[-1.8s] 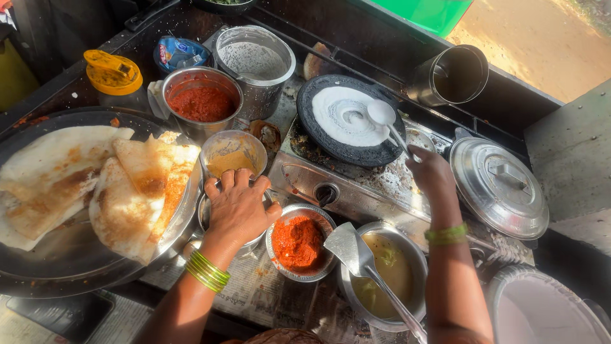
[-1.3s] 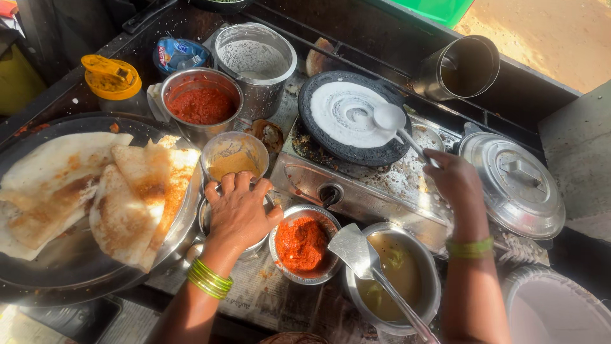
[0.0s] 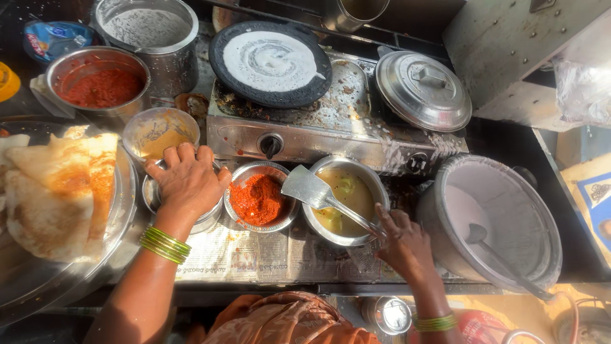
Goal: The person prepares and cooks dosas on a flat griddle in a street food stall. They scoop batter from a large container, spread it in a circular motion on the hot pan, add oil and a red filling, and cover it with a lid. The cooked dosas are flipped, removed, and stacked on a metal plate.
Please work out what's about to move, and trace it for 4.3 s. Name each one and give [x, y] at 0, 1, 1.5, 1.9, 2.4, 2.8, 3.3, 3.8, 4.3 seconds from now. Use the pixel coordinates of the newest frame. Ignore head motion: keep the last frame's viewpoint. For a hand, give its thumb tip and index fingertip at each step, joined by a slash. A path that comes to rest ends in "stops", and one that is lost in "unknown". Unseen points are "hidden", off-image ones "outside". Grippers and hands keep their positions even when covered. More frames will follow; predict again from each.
flat steel spatula: [334, 203] outside [370, 48] [320, 210] [294, 228] [326, 175] [392, 3] [389, 5] [349, 59]
left hand: [223, 171]/[206, 161] [231, 173]/[213, 155] [237, 169]/[219, 158] [229, 166]/[217, 162] [227, 167]/[215, 160] [226, 164]/[214, 159] [227, 165]/[214, 156] [227, 165]/[212, 153] [217, 167]/[204, 159]
right hand: [385, 248]/[385, 205] [441, 11]/[431, 2] [400, 104]/[399, 77] [371, 247]/[361, 228] [329, 283]/[328, 256] [358, 242]/[358, 214] [430, 46]/[421, 24] outside/[418, 6] [394, 79]/[395, 51]

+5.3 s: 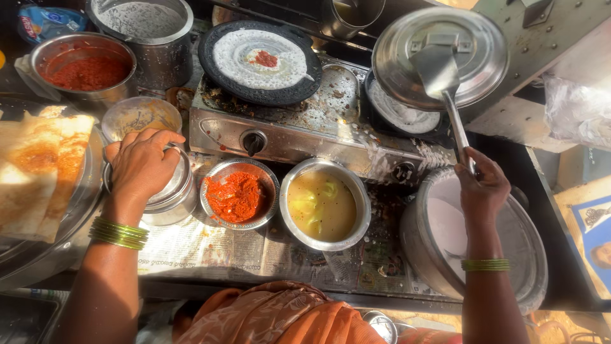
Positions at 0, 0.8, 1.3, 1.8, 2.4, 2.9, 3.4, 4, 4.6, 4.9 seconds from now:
flat steel spatula: [451, 105] [342, 92] [358, 45] [371, 7] [429, 76] [485, 142] [318, 210] [315, 210] [476, 130] [501, 118]
round steel lid with handle: [440, 57] [262, 47] stops
left hand: [172, 149]/[181, 141] [183, 154]/[180, 139] [168, 155]/[180, 137] [181, 156]/[177, 141] [171, 150]/[175, 135] [167, 150]/[176, 136] [179, 146]/[175, 139] [187, 154]/[175, 143] stops
right hand: [457, 165]/[468, 148] [372, 152]/[378, 129] [502, 72]/[504, 50] [397, 3]/outside [531, 73]/[541, 54] [509, 188]/[517, 170] [349, 258]/[352, 235] [349, 264]/[348, 231] [505, 171]/[502, 157] [534, 150]/[528, 132]

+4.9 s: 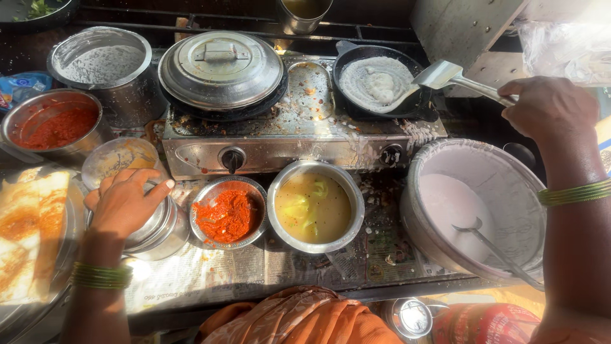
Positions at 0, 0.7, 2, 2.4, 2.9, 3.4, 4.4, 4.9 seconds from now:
flat steel spatula: [473, 86] [450, 130] [427, 96] [417, 115] [397, 115] [411, 98] [405, 115] [422, 108]
left hand: [171, 186]/[156, 173] [253, 49]/[246, 18] [391, 70]/[393, 73] [328, 93]/[326, 96] [233, 144]/[223, 137] [183, 137]/[182, 118] [184, 153]/[181, 128] [232, 45]/[220, 29]
right hand: [512, 112]/[503, 95] [478, 191]/[487, 166] [478, 120]/[452, 112] [450, 145]/[437, 133] [422, 136]/[407, 125] [427, 127]/[423, 116] [428, 157]/[424, 134] [451, 137]/[440, 124]

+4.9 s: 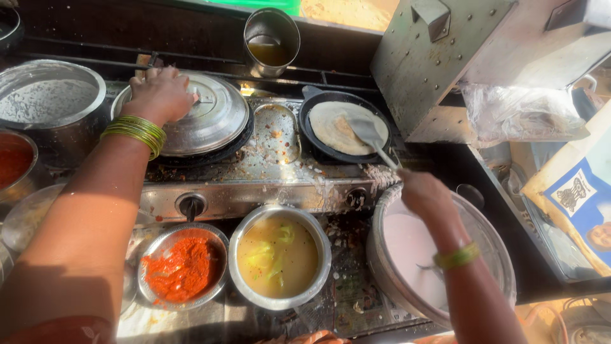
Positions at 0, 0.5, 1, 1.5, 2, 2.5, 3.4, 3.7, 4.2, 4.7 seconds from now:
flat steel spatula: [383, 155] [445, 163] [456, 164] [393, 163] [225, 134] [175, 157] [179, 132] [194, 119] [137, 141] [107, 175]
round steel lid with handle: [186, 113] [203, 102] [354, 129] [338, 131] stops
left hand: [197, 95]/[186, 80] [216, 79]/[214, 78] [358, 114]/[358, 109] [164, 156]/[158, 122] [120, 143]/[67, 111] [108, 150]/[74, 121] [107, 151]/[63, 127] [92, 150]/[73, 130] [119, 279]/[95, 242] [94, 271]/[72, 263]
right hand: [411, 182]/[400, 169] [446, 229]/[451, 205] [446, 240]/[457, 218] [402, 232]/[412, 211] [274, 171]/[272, 146] [235, 193]/[231, 170] [245, 147]/[236, 129] [256, 143]/[251, 125] [198, 174]/[199, 147] [177, 198]/[160, 170]

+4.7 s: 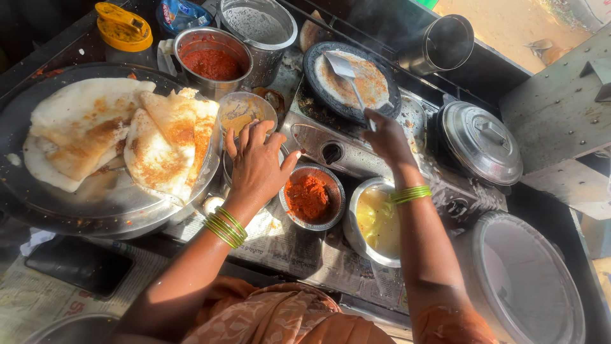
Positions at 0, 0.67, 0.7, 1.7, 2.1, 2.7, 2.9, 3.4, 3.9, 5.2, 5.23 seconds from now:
flat steel spatula: [355, 90] [410, 112] [416, 123] [359, 78] [412, 176] [393, 216] stops
left hand: [298, 157]/[283, 144] [292, 153]/[280, 145] [292, 154]/[280, 145] [288, 155]/[280, 144] [290, 158]/[284, 146] [290, 157]/[285, 143] [285, 153]/[279, 138] [285, 148]/[280, 134] [288, 153]/[282, 140] [109, 143]/[79, 121] [103, 149]/[66, 121]
right hand: [363, 132]/[365, 105] [455, 157]/[435, 129] [456, 160]/[439, 132] [369, 134]/[370, 109] [440, 239]/[443, 213] [376, 184]/[375, 161] [273, 133]/[263, 128] [251, 139]/[245, 137] [378, 21]/[373, 19] [408, 218]/[405, 212] [409, 216]/[406, 209]

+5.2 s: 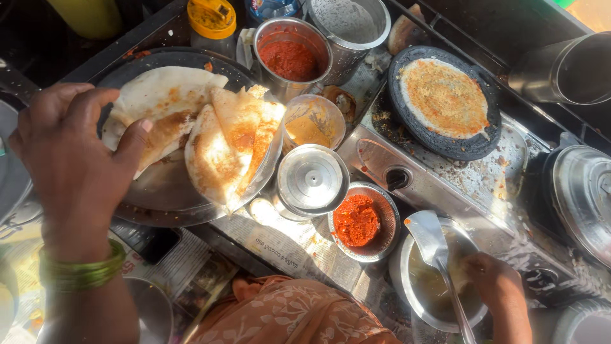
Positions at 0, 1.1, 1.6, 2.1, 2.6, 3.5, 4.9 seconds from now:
flat steel spatula: [445, 273] [445, 273] [445, 273] [445, 273] [445, 268] outside [443, 271]
round steel lid with handle: [590, 205] [590, 205] [590, 205] [590, 205] [590, 205] outside outside
left hand: [162, 141]/[134, 108] [215, 160]/[180, 129] [268, 125]/[241, 102] [290, 128]/[275, 97] [353, 183]/[354, 146] [338, 168]/[336, 139] [355, 181]/[346, 157]
right hand: [467, 271]/[466, 260] [466, 283]/[477, 266] [468, 299]/[479, 284] [479, 311]/[485, 293] [453, 340]/[477, 302] [609, 324]/outside [597, 287]/outside

